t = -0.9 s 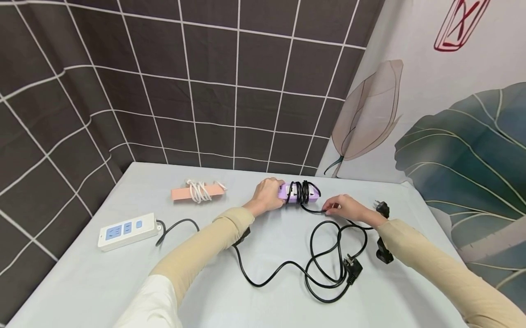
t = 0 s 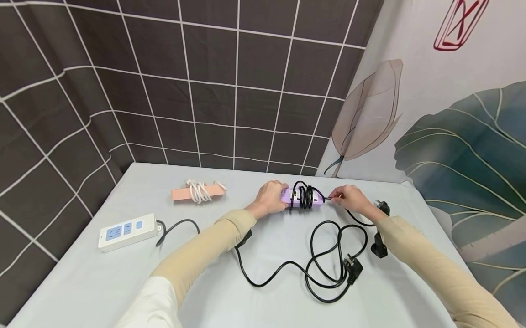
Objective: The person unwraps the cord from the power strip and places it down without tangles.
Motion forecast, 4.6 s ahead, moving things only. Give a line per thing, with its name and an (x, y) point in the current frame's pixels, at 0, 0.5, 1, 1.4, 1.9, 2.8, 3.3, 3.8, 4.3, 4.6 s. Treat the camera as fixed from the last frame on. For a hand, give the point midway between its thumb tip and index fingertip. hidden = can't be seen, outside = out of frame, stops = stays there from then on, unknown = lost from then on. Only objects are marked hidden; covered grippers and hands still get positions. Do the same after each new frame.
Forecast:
right hand: (336, 200) (338, 193) (343, 190) (348, 190) (355, 194) (364, 210) (370, 213) (376, 214) (374, 210) (370, 207)

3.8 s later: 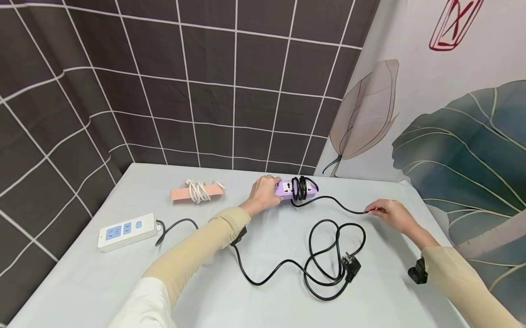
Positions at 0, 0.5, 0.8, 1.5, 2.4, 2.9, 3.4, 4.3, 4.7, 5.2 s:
right hand: (373, 213) (371, 208) (368, 206) (368, 197) (374, 172) (382, 165) (387, 163) (394, 171) (399, 175) (401, 186)

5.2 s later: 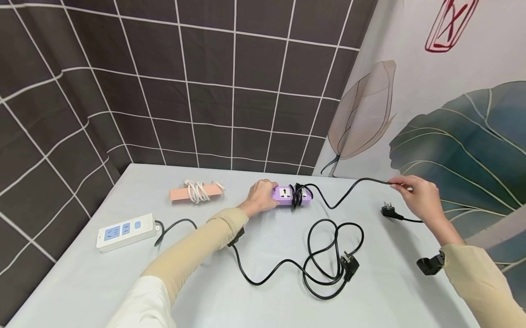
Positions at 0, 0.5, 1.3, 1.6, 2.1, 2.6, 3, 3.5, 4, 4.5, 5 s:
right hand: (398, 185) (394, 206) (372, 222) (370, 213) (345, 188) (322, 181) (309, 183) (306, 185) (307, 187) (312, 190) (317, 197)

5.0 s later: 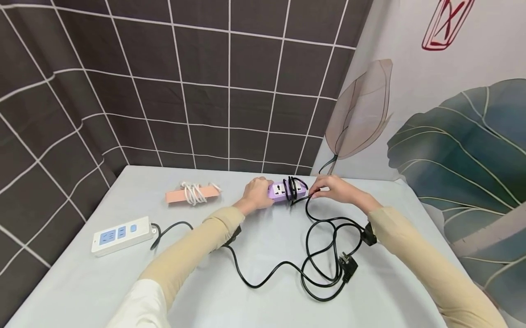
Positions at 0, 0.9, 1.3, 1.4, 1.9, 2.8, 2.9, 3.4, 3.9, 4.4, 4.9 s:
purple power strip with black cord: (286, 190) (284, 191) (286, 196) (286, 197) (285, 201) (284, 203) (284, 203) (280, 199) (279, 196) (276, 190) (275, 184)
left hand: (275, 193) (274, 193) (276, 198) (276, 198) (274, 199) (272, 201) (271, 201) (268, 199) (267, 198) (264, 194) (262, 188)
right hand: (315, 197) (322, 195) (325, 191) (326, 190) (330, 186) (335, 182) (336, 182) (340, 185) (345, 190) (349, 193) (357, 199)

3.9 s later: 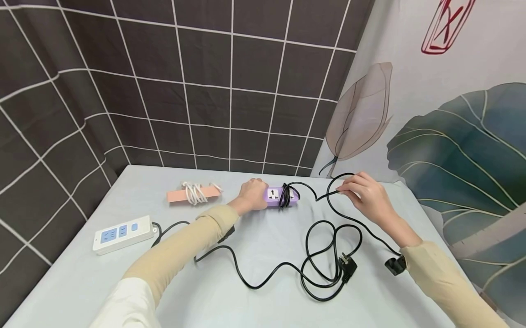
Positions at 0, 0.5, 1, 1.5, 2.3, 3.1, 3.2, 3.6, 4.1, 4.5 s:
purple power strip with black cord: (279, 196) (277, 190) (275, 185) (276, 182) (283, 187) (286, 190) (286, 190) (290, 191) stops
left hand: (267, 198) (264, 194) (263, 188) (264, 186) (272, 191) (275, 195) (275, 195) stops
right hand: (345, 191) (349, 194) (357, 200) (364, 201) (360, 202) (353, 198) (348, 194) (325, 194) (319, 203) (325, 198)

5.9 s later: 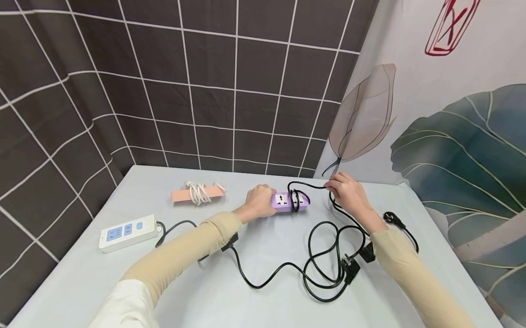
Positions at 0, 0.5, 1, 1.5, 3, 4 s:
purple power strip with black cord: (289, 201) (285, 200) (283, 198) (280, 193) (282, 186) (283, 187)
left hand: (277, 203) (272, 203) (270, 201) (269, 198) (272, 190) (272, 190)
right hand: (332, 186) (337, 191) (342, 198) (351, 207) (357, 212) (346, 204)

